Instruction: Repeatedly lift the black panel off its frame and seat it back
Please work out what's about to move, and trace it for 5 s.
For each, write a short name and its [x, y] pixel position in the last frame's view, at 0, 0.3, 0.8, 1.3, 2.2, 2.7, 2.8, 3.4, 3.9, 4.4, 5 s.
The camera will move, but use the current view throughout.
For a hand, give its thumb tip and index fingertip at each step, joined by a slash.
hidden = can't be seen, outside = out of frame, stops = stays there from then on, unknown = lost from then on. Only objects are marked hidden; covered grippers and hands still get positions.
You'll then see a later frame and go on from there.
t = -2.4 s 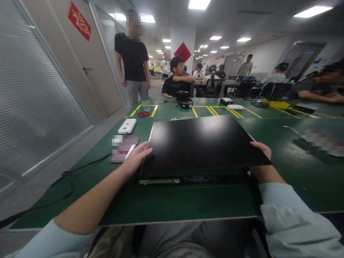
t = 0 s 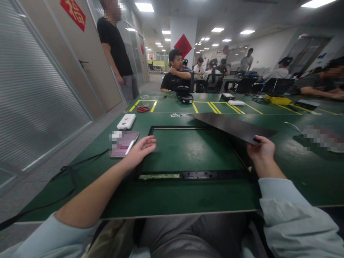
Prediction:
black flat panel: [235, 128] [216, 129] [201, 135] [191, 138] [186, 144] [187, 145] [187, 145] [185, 144] [189, 144] stops
left hand: [156, 147]/[155, 138] [148, 138]/[149, 135] [145, 136]/[154, 137] [150, 144]/[150, 136] [143, 146]/[145, 135] [145, 145]/[146, 135] [144, 145]/[147, 134] [144, 143]/[147, 131] [150, 147]/[152, 135] [149, 149]/[153, 137] [153, 149]/[154, 138]
right hand: [254, 137]/[259, 134] [254, 138]/[255, 132] [252, 141]/[253, 133] [237, 143]/[233, 136] [235, 142]/[235, 134] [234, 144]/[234, 136] [235, 144]/[234, 136] [236, 142]/[233, 135] [237, 142]/[235, 137] stops

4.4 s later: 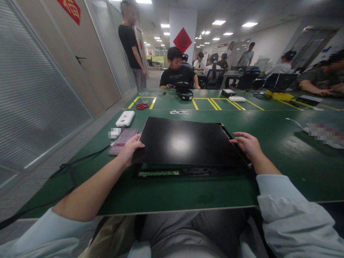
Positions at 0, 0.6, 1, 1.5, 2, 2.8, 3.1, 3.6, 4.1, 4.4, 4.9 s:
left hand: [145, 146]/[150, 134] [149, 146]/[151, 135] [150, 146]/[153, 134] stops

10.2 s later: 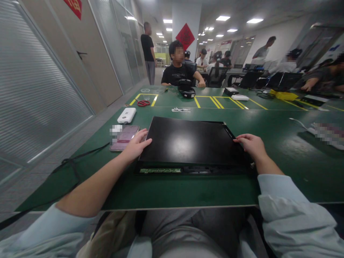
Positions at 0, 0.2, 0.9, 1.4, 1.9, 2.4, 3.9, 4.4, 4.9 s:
left hand: [153, 139]/[153, 133] [152, 142]/[152, 135] [154, 145]/[153, 139] [155, 145]/[153, 140] [154, 146]/[152, 140] [153, 145]/[150, 135] [147, 139]/[146, 128] [150, 136]/[148, 130] [149, 135]/[151, 134]

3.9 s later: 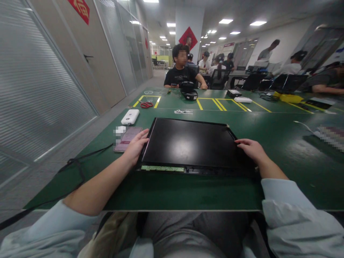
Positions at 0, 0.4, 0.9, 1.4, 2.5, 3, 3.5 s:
left hand: [150, 141]/[149, 129] [153, 138]/[152, 132] [153, 136]/[154, 135] [160, 145]/[153, 144] [158, 143]/[152, 143] [157, 141]/[152, 140] [151, 135]/[148, 134]
right hand: [238, 146]/[234, 143] [238, 146]/[235, 143] [238, 146]/[235, 143] [238, 146]/[234, 143] [238, 145]/[235, 140] [238, 141]/[237, 139] [247, 133]/[241, 129]

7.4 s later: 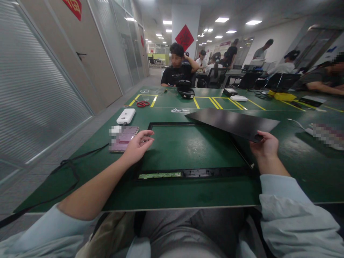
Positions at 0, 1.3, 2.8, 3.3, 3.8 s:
black flat panel: [232, 123] [189, 136] [189, 143] [191, 142] [192, 142]
left hand: [154, 141]/[152, 134] [145, 137]/[146, 126] [149, 143]/[149, 134] [151, 143]/[150, 133] [153, 143]/[151, 134]
right hand: [257, 133]/[262, 128] [243, 136]/[241, 129] [241, 138]/[240, 137] stops

